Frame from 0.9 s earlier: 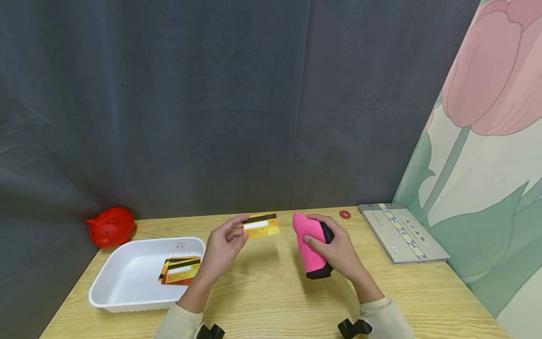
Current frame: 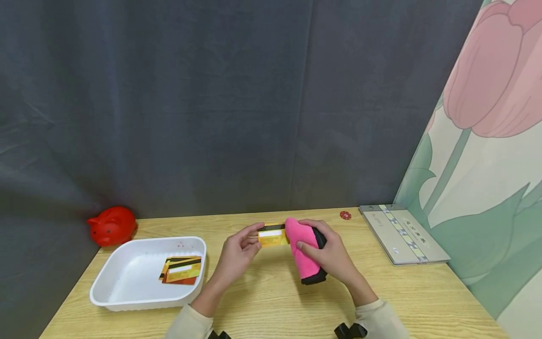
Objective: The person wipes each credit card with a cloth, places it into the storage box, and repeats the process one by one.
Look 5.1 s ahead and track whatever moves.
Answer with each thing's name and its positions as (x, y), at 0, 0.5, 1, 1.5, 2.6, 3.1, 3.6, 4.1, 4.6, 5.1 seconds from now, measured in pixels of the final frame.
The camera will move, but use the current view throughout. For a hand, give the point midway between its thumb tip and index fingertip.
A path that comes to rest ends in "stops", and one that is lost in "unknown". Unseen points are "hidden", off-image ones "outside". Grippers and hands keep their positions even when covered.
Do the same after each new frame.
yellow credit card with black stripe: (274, 235) (274, 235) (273, 236) (272, 239) (272, 243) (275, 237) (262, 224) (219, 221) (189, 235) (181, 251)
pink and black cloth: (305, 250) (302, 252) (298, 255) (295, 258) (293, 258) (305, 250) (314, 245) stops
left hand: (269, 235) (270, 235) (271, 234) (273, 236) (277, 238) (271, 235) (254, 225) (211, 222) (181, 235) (173, 248)
right hand: (304, 234) (299, 237) (296, 238) (294, 240) (292, 241) (305, 233) (314, 228) stops

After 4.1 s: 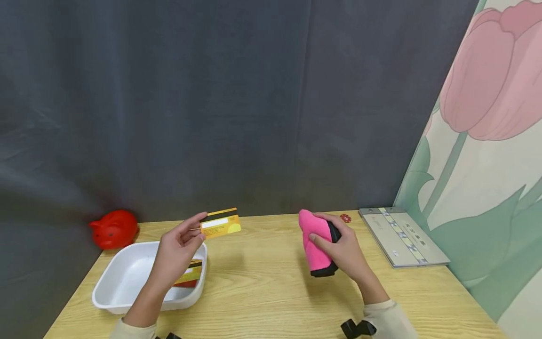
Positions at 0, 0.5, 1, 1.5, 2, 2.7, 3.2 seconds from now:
yellow credit card with black stripe: (220, 223) (190, 237) (183, 253) (182, 262) (182, 262) (177, 260) (180, 268)
left hand: (212, 225) (182, 237) (174, 250) (174, 257) (174, 255) (169, 254) (173, 251)

